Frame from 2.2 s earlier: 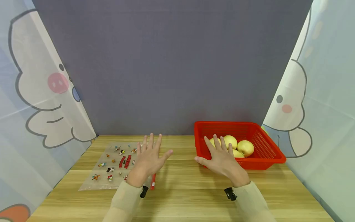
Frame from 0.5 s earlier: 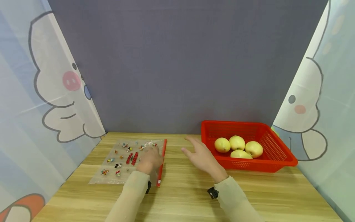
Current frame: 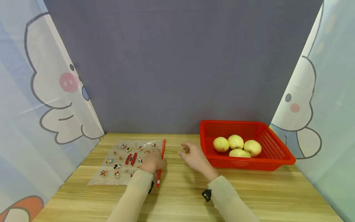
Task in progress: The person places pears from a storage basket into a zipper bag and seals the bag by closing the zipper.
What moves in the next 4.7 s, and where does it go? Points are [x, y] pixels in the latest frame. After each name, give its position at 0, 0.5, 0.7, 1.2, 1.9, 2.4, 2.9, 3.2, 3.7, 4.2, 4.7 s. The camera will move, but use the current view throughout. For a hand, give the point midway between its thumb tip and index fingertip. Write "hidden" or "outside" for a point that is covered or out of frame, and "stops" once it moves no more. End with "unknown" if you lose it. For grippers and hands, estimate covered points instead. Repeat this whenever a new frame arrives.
clear printed zipper bag with red zipper: [131, 162] [131, 162] [132, 163] [136, 163] [144, 162] [151, 161] [155, 159] [157, 158] [164, 156] [170, 154] [170, 156]
left hand: [160, 158] [158, 161] [157, 163] [158, 164] [166, 160] [171, 161] [172, 157] [172, 149] [167, 142] [162, 139] [157, 141]
right hand: [178, 150] [177, 154] [175, 155] [171, 159] [173, 161] [177, 159] [181, 160] [181, 159] [187, 156] [195, 156] [202, 153]

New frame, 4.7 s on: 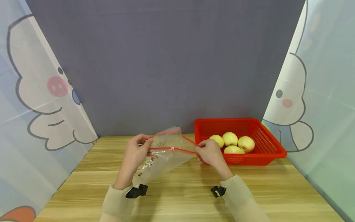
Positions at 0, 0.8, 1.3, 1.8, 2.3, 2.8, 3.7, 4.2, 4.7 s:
clear printed zipper bag with red zipper: [164, 156] [167, 157] [170, 159] [171, 159] [170, 160] [168, 160] stops
left hand: [151, 142] [160, 144] stops
right hand: [196, 152] [199, 150] [200, 150] [200, 150] [197, 150] [191, 151] [205, 140] [215, 141] [221, 143]

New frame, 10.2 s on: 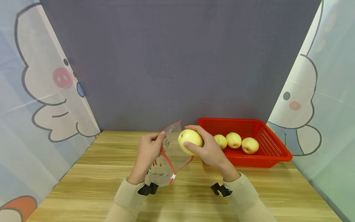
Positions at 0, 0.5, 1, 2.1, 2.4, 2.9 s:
yellow pear: [190, 142] [186, 145] [180, 156] [155, 173] stops
right hand: [184, 138] [178, 144] [179, 145] [189, 137] [192, 135] [197, 130]

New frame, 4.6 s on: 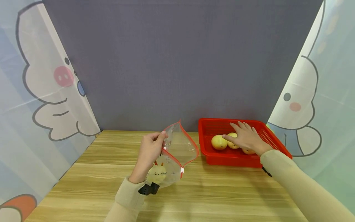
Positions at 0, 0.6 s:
right hand: [229, 131] [239, 132]

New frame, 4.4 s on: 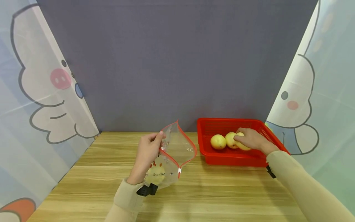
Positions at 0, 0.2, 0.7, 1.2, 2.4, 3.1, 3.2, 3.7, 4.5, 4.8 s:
yellow pear: [243, 142] [242, 141] [240, 140] [235, 139] [218, 139] [209, 140] [208, 139] [203, 138] [195, 140] [192, 141]
right hand: [237, 138] [236, 138] [234, 135] [230, 135] [213, 135] [203, 135] [202, 135] [196, 133] [186, 136] [184, 138]

